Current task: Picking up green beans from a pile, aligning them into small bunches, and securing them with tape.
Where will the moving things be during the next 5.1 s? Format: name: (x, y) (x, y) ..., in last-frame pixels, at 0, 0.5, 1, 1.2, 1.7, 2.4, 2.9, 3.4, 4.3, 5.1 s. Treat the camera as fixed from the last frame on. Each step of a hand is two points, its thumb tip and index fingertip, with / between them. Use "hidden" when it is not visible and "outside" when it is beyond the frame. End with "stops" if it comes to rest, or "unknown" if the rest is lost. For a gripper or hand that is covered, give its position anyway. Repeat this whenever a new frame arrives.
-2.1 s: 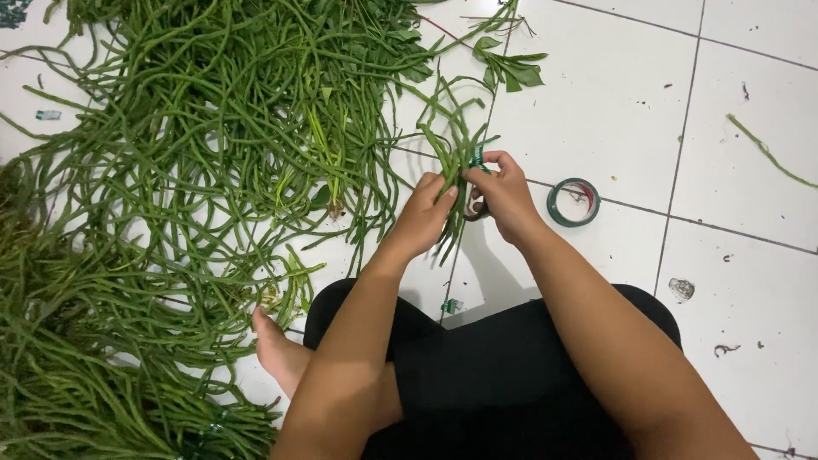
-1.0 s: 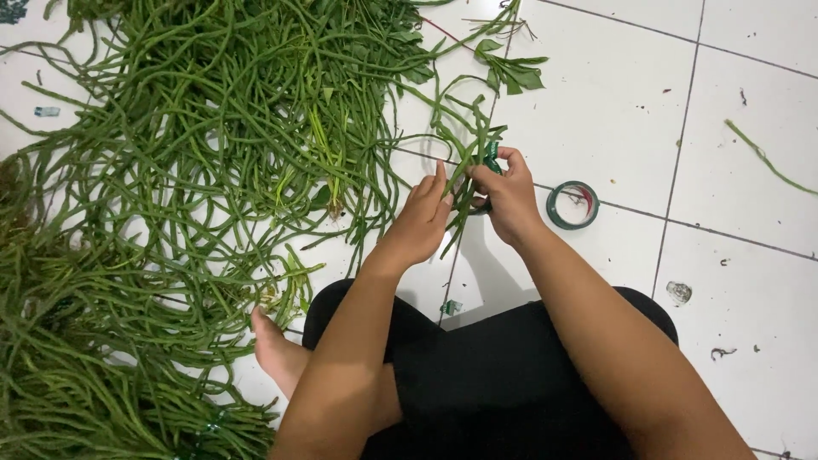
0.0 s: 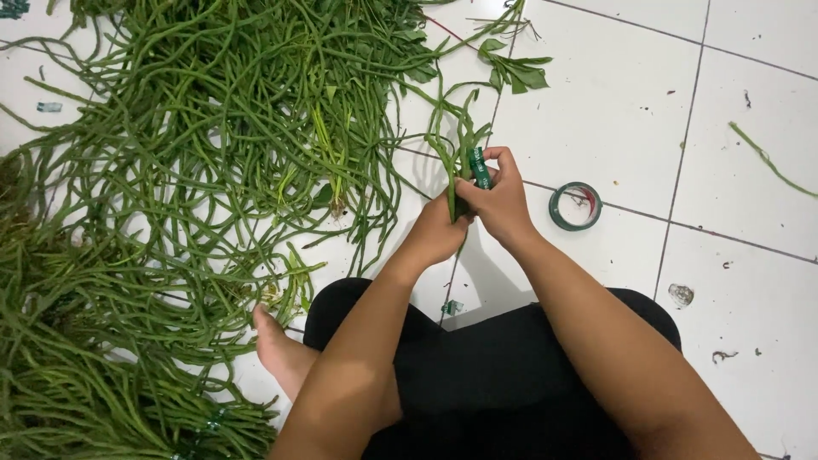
small bunch of green beans: (459, 164) (456, 161) (449, 167) (445, 165) (427, 161) (418, 160) (428, 158) (455, 165) stops
green printed tape roll: (481, 176) (480, 173) (476, 174) (476, 171) (473, 173) (458, 198) (472, 181) (482, 180) stops
left hand: (464, 216)/(470, 201) (456, 196)/(462, 192) (457, 199)/(463, 201) (446, 188)/(456, 192) (431, 165)/(445, 169) (427, 159)/(437, 162) (441, 168)/(448, 174) (457, 185)/(468, 199) (441, 186)/(455, 191) (458, 198)/(464, 203)
right hand: (458, 182)/(477, 158) (455, 169)/(478, 155) (447, 179)/(473, 157) (456, 164)/(473, 153) (448, 176)/(468, 160) (437, 218)/(452, 189) (451, 177)/(467, 170) (461, 164)/(480, 153) stops

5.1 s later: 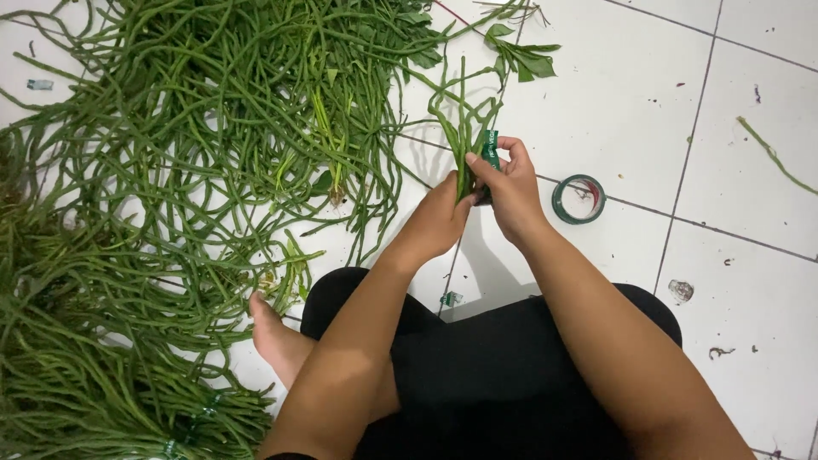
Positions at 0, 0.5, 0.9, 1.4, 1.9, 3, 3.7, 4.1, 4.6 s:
small bunch of green beans: (463, 156) (461, 154) (437, 155) (439, 158) (446, 156) (456, 157) (452, 138) (447, 134) (465, 141)
green printed tape roll: (487, 169) (486, 174) (477, 175) (453, 191) (457, 191) (464, 186) (460, 184) (453, 176) (473, 186)
left hand: (465, 191)/(471, 197) (457, 190)/(462, 191) (443, 167)/(441, 186) (421, 168)/(435, 185) (436, 179)/(448, 172) (442, 166)/(455, 159) (435, 156)/(444, 147) (430, 146)/(434, 138) (457, 153)/(456, 148)
right hand: (470, 157)/(489, 146) (461, 163)/(485, 146) (485, 151)/(482, 153) (450, 177)/(445, 180) (451, 180)/(445, 182) (449, 174)/(464, 152) (520, 311)/(507, 271) (508, 239)/(515, 222) (469, 181)/(461, 185)

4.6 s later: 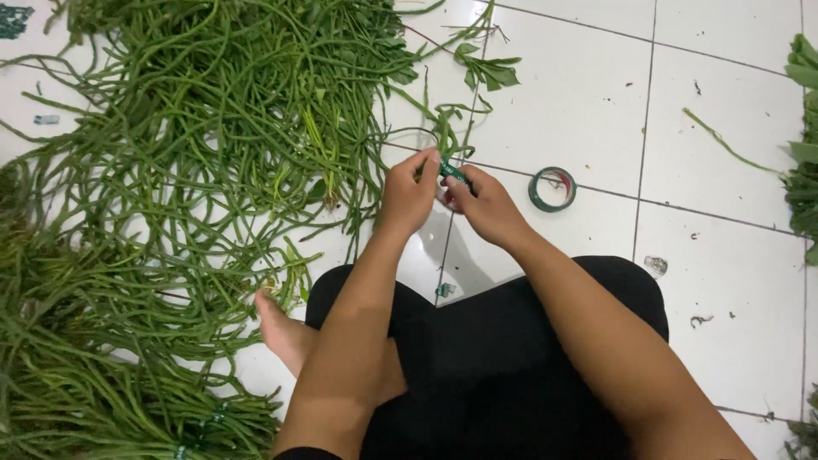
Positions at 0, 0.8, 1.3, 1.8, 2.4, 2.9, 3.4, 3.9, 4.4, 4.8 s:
small bunch of green beans: (442, 143) (438, 145) (439, 140) (455, 145) (450, 145) (427, 139) (420, 157) (426, 155) (451, 156) (457, 161)
left hand: (436, 155)/(435, 151) (440, 160)/(430, 151) (440, 162)/(437, 148) (448, 163)/(458, 151) (448, 159)/(455, 159) (420, 146)/(401, 133) (426, 165)/(429, 167) (423, 157)/(432, 152) (448, 176)/(458, 153) (457, 184)/(451, 171)
right hand: (449, 181)/(443, 186) (456, 177)/(446, 194) (456, 179)/(451, 201) (457, 171)/(446, 178) (456, 183)/(445, 186) (457, 174)/(451, 176) (464, 182)/(449, 167) (454, 174)/(453, 169) (455, 164)/(461, 160) (460, 161)/(464, 161)

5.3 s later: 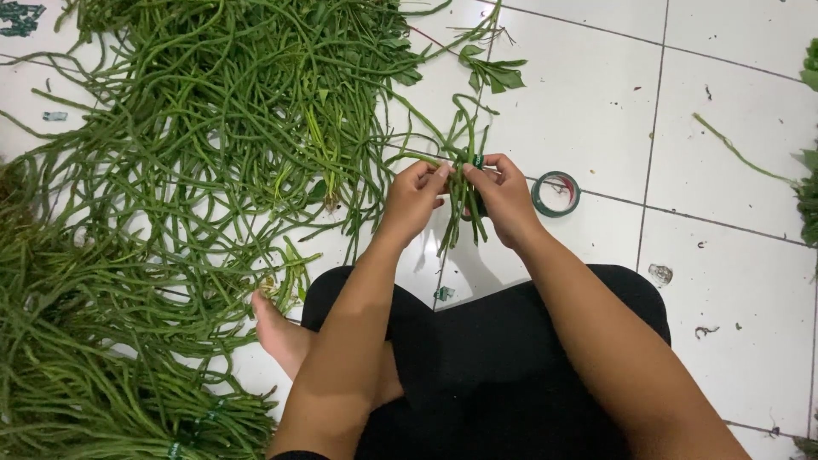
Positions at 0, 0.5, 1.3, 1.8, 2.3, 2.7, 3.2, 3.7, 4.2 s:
small bunch of green beans: (460, 169) (459, 173) (462, 175) (457, 173) (444, 179) (441, 179) (430, 181) (416, 175) (460, 179)
green printed tape roll: (476, 194) (474, 194) (479, 188) (470, 187) (457, 182) (464, 176) (462, 176) (438, 207) (477, 196)
left hand: (445, 170)/(450, 172) (435, 177)/(444, 191) (433, 166)/(437, 180) (439, 162)/(440, 167) (442, 159)/(441, 181) (437, 159)/(443, 180) (426, 155)/(433, 176) (422, 161)/(425, 171) (467, 198)/(462, 185)
right hand: (466, 167)/(470, 167) (465, 169)/(472, 168) (462, 169)/(480, 160) (454, 175)/(472, 164) (438, 189)/(452, 172) (452, 174)/(462, 165) (451, 171)/(459, 165) (433, 221)/(436, 205) (472, 153)/(460, 164)

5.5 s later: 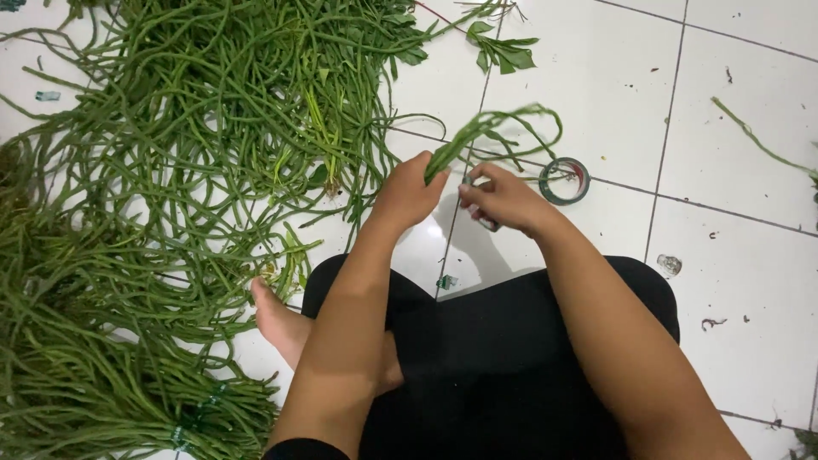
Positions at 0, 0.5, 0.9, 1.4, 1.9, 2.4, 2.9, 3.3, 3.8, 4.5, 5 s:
small bunch of green beans: (454, 147) (440, 146) (443, 147) (446, 144) (435, 137) (451, 151) (458, 153) (459, 151) (445, 143) (442, 147) (453, 147)
green printed tape roll: (482, 208) (467, 201) (464, 196) (472, 196) (476, 177) (471, 187) (476, 188) (474, 188) (469, 182) (461, 199) (456, 182)
left hand: (438, 168)/(434, 185) (456, 173)/(445, 174) (452, 173)/(450, 171) (457, 170)/(454, 167) (437, 158)/(444, 156) (439, 170)/(449, 182) (438, 179)/(458, 173) (439, 161)/(451, 185) (428, 146)/(440, 166) (432, 151)/(433, 189) (440, 155)/(439, 147)
right hand: (461, 188)/(467, 185) (462, 179)/(452, 174) (461, 182)/(453, 178) (459, 180)/(455, 177) (482, 165)/(469, 166) (469, 174)/(461, 172) (461, 175)/(455, 172) (459, 173)/(455, 173) (464, 178)/(464, 174) (463, 184)/(455, 190) (455, 173)/(447, 173)

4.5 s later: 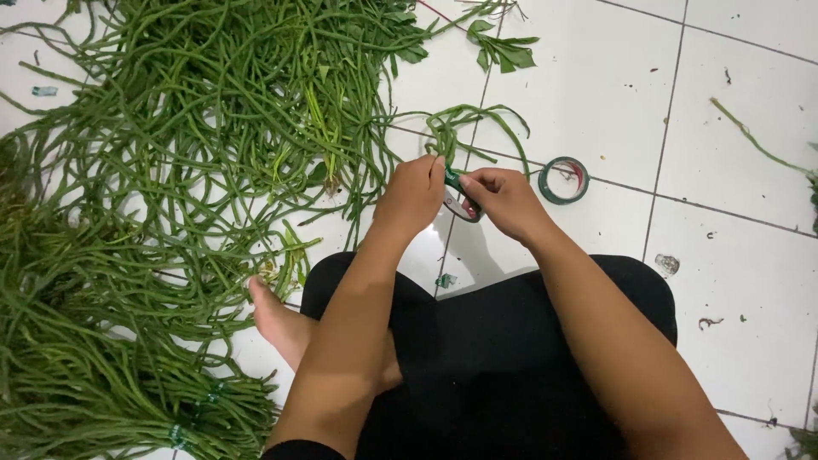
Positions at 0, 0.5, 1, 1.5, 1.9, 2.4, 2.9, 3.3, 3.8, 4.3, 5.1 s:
small bunch of green beans: (444, 146) (455, 146) (457, 146) (455, 152) (461, 156) (469, 160) (470, 157) (463, 155) (442, 150) (440, 145) (428, 142)
green printed tape roll: (461, 198) (456, 181) (446, 165) (427, 147) (433, 145) (458, 146) (467, 143) (460, 143) (481, 164) (480, 179) (433, 176)
left hand: (433, 149)/(433, 188) (442, 154)/(441, 146) (445, 148)/(444, 146) (444, 149)/(437, 156) (454, 184)/(448, 171) (452, 188)/(448, 195) (459, 178)/(461, 193) (455, 176)/(456, 182) (438, 158)/(451, 169) (427, 146)/(446, 154) (433, 159)/(424, 146)
right hand: (464, 183)/(456, 189) (456, 172)/(448, 171) (461, 166)/(448, 170) (463, 160)/(453, 165) (454, 161)/(462, 132) (476, 155)/(479, 151) (488, 158)/(488, 154) (474, 162)/(477, 158) (491, 169)/(502, 186) (490, 197)/(492, 210) (632, 184)/(617, 190)

